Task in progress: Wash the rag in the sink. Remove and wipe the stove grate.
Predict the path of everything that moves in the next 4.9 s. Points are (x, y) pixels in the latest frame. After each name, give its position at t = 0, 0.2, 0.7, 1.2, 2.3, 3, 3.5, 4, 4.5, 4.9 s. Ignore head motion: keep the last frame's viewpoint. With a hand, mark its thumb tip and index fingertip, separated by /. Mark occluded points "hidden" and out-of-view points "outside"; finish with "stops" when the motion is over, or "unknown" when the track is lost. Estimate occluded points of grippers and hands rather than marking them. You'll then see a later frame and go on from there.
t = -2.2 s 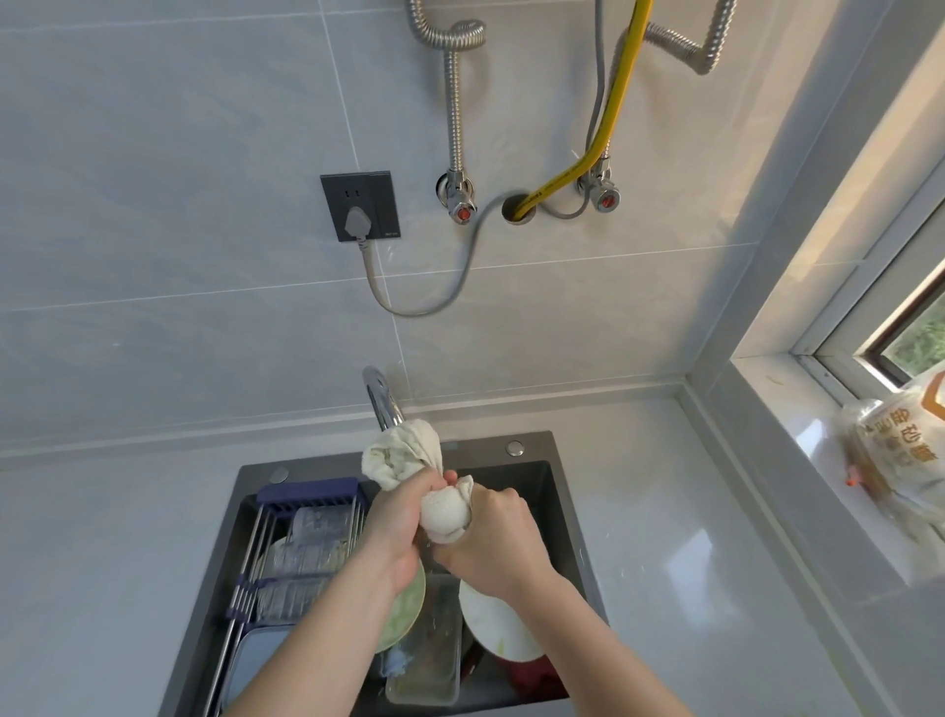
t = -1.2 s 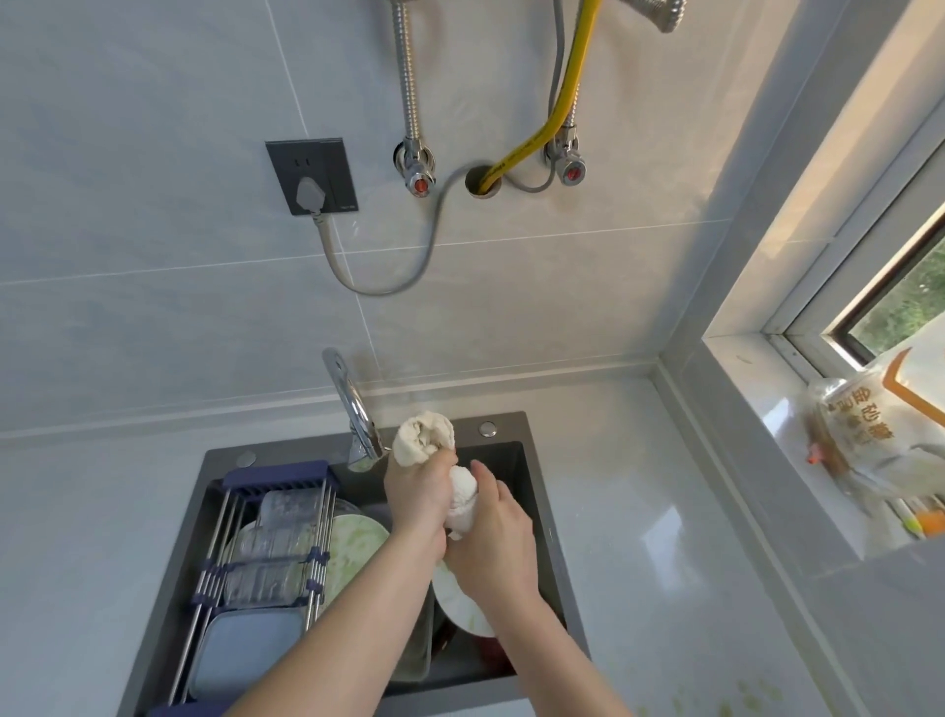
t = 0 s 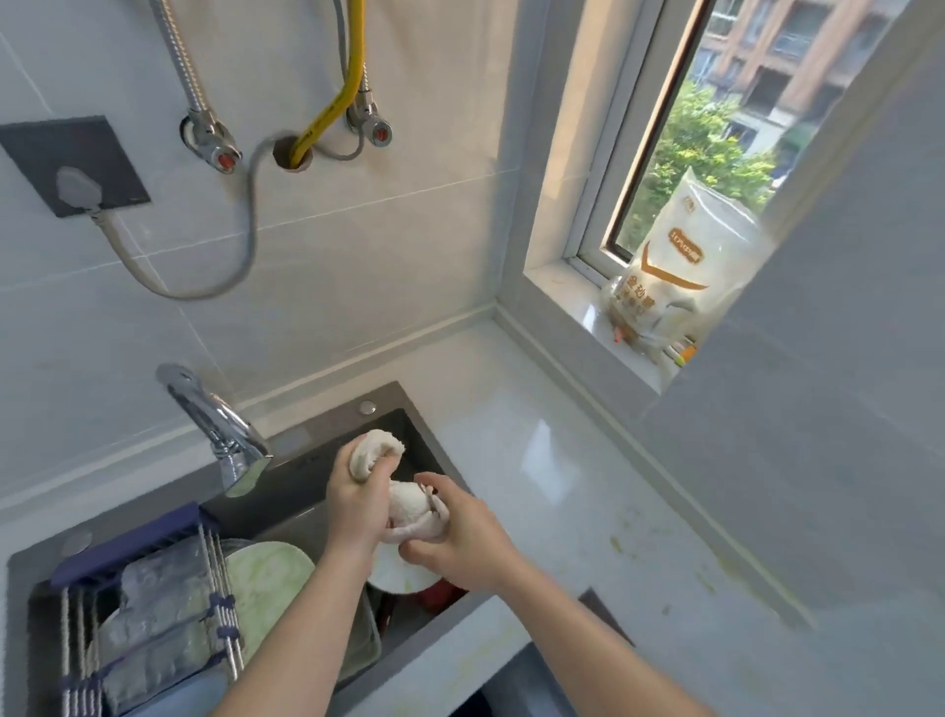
cream cloth rag: (396, 491) (476, 539) outside outside outside outside outside outside outside outside
left hand: (395, 452)/(382, 437) (486, 491)/(475, 472) outside outside outside outside outside outside outside outside
right hand: (401, 545)/(408, 484) (462, 598)/(491, 547) outside outside outside outside outside outside outside outside

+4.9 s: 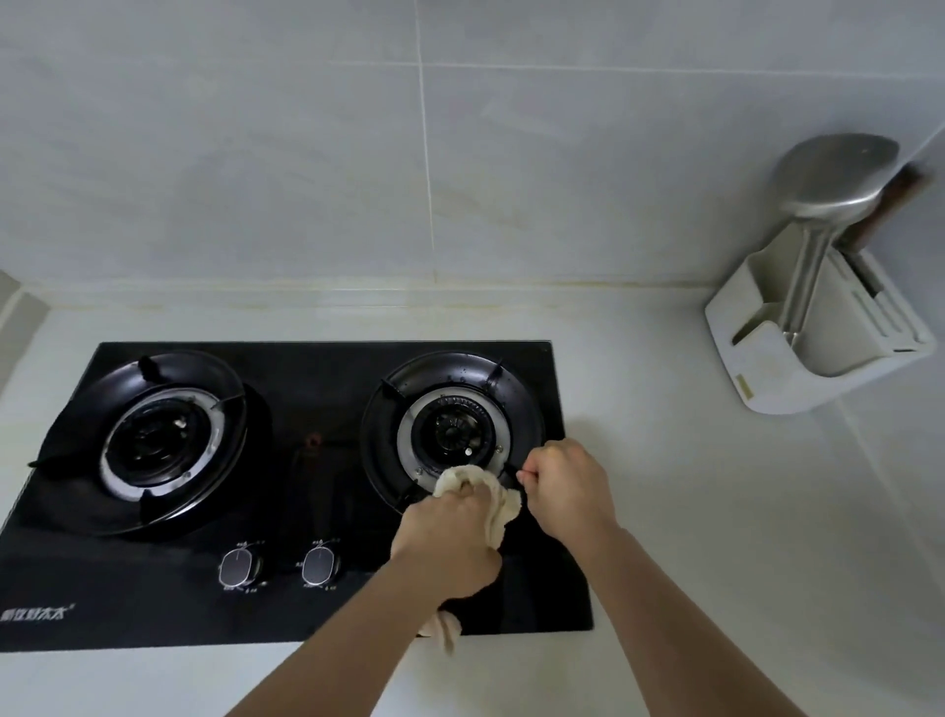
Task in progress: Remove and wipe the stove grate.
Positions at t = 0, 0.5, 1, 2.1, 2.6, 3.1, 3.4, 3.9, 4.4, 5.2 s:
cream cloth rag: (481, 495) (483, 501) (431, 539) (387, 465) (402, 489) (420, 529) (369, 442) (376, 459) (375, 454) (374, 437)
left hand: (487, 545)/(485, 491) (484, 557)/(481, 511) (414, 588)/(446, 531) (353, 517)/(403, 475) (381, 538)/(422, 492) (397, 572)/(441, 509) (362, 479)/(397, 422) (342, 487)/(400, 453) (347, 493)/(396, 462) (353, 462)/(391, 441)
right hand: (521, 465)/(529, 476) (523, 462)/(529, 469) (522, 464)/(532, 453) (413, 517)/(427, 526) (486, 518)/(492, 513) (503, 496)/(508, 501) (534, 460)/(550, 456) (402, 501)/(425, 494) (430, 511)/(443, 495) (391, 546)/(411, 513)

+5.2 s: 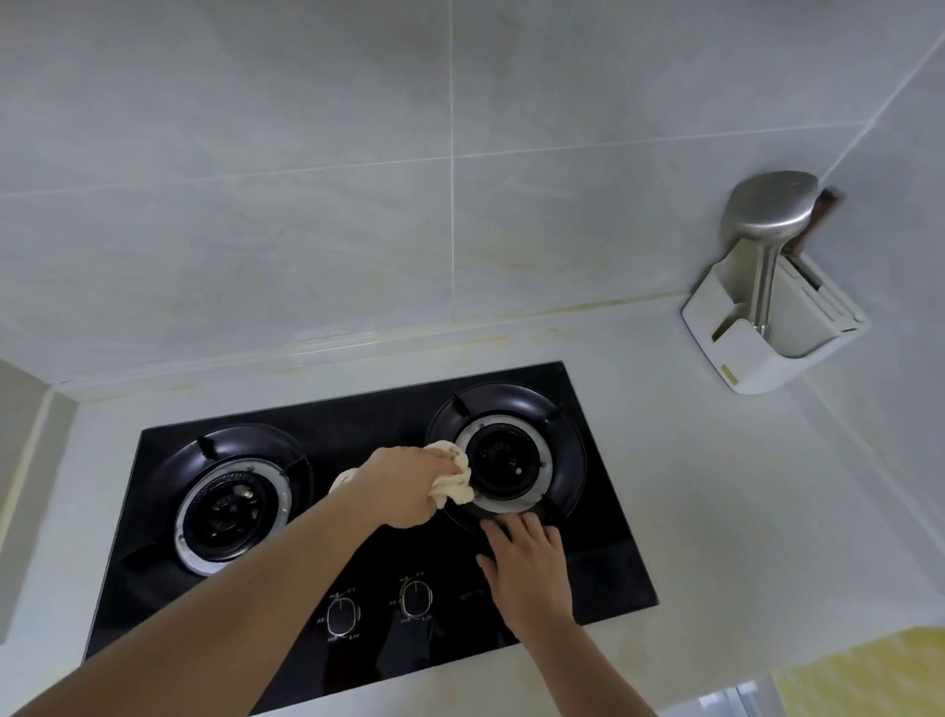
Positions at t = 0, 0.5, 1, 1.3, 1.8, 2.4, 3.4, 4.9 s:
cream cloth rag: (444, 473) (444, 452) (381, 512) (337, 559) (365, 517) (438, 399) (401, 435) (564, 475)
round black stove grate: (503, 457) (503, 457) (505, 456) (504, 444) (543, 362) (510, 411) (487, 352) (731, 444)
left hand: (433, 498)/(458, 474) (420, 479)/(447, 470) (390, 513)/(396, 465) (345, 544)/(348, 493) (381, 500)/(361, 416) (450, 478)/(477, 354) (387, 368)/(388, 337) (577, 377)/(602, 391)
right hand: (475, 567)/(485, 534) (494, 549)/(492, 536) (479, 558)/(483, 522) (497, 545)/(485, 506) (569, 333)/(555, 349) (543, 395)/(514, 422) (517, 304)/(501, 375) (760, 448)/(775, 470)

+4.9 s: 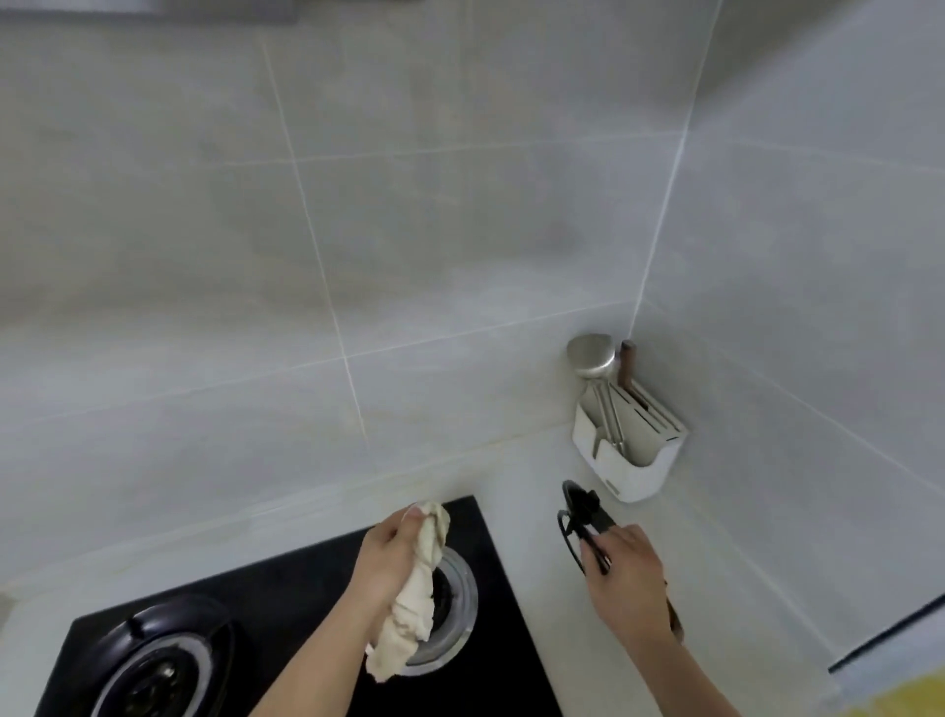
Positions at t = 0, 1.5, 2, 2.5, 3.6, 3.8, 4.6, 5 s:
cream cloth rag: (412, 588) outside outside outside outside outside outside outside
round black stove grate: (608, 550) (621, 593) stops
left hand: (420, 508)/(436, 516) outside outside outside outside outside outside outside
right hand: (587, 546)/(595, 562) outside/(302, 711) outside outside outside outside outside outside

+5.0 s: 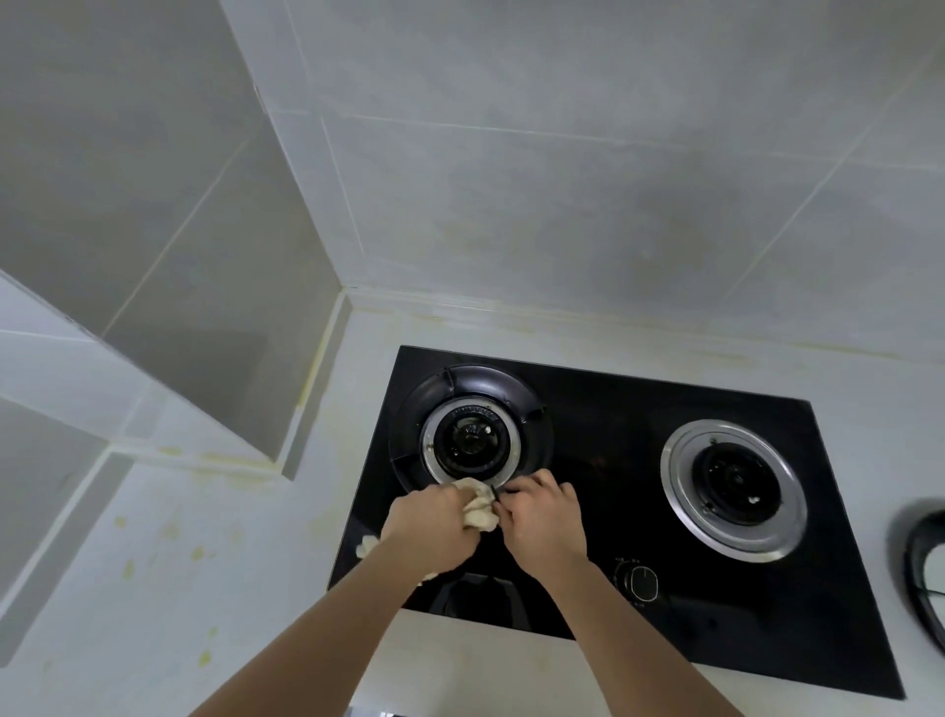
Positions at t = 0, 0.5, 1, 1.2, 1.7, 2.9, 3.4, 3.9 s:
cream cloth rag: (472, 506) (395, 464) (433, 500) (400, 452) (405, 461) (431, 498) (440, 497) (427, 486)
left hand: (470, 524)/(474, 503) (395, 485)/(406, 450) (426, 516)/(450, 486) (394, 467)/(407, 450) (403, 474)/(412, 453) (427, 523)/(448, 492) (423, 516)/(434, 492) (408, 497)/(432, 465)
right hand: (497, 516)/(502, 520) (546, 444)/(544, 430) (456, 499)/(475, 513) (459, 497)/(473, 508) (464, 497)/(479, 510) (447, 514)/(460, 514) stops

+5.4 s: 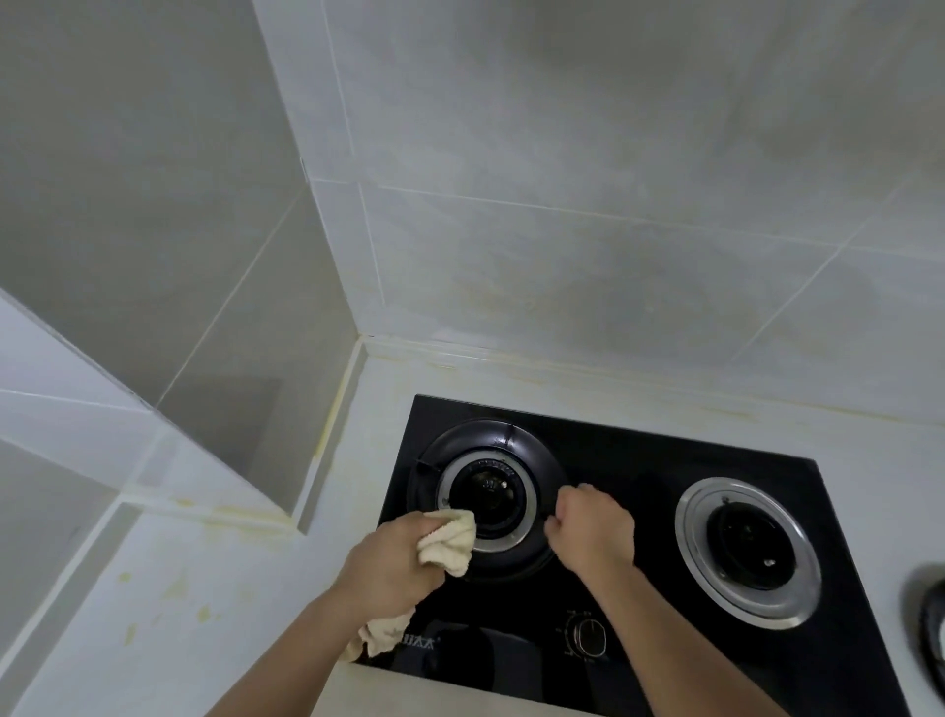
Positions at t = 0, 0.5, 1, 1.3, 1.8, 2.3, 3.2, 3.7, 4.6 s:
cream cloth rag: (442, 547) (440, 556) (426, 533) (411, 505) (418, 511) (392, 532) (407, 439) (517, 401) (600, 438)
round black stove grate: (489, 498) (486, 494) (489, 492) (489, 492) (489, 493) (486, 455) (500, 434) (593, 442) (626, 383)
left hand: (438, 568)/(458, 546) (426, 579)/(463, 551) (419, 556)/(449, 524) (409, 521)/(435, 487) (420, 536)/(429, 495) (399, 510)/(398, 477) (432, 485)/(404, 402) (515, 450)/(500, 353) (653, 501)/(608, 387)
right hand: (546, 511)/(557, 512) (455, 571)/(474, 582) (464, 568)/(482, 578) (463, 566)/(483, 575) (467, 608)/(488, 570) (493, 497)/(496, 488) (518, 388)/(533, 421) (638, 401)/(647, 457) (722, 376)/(695, 419)

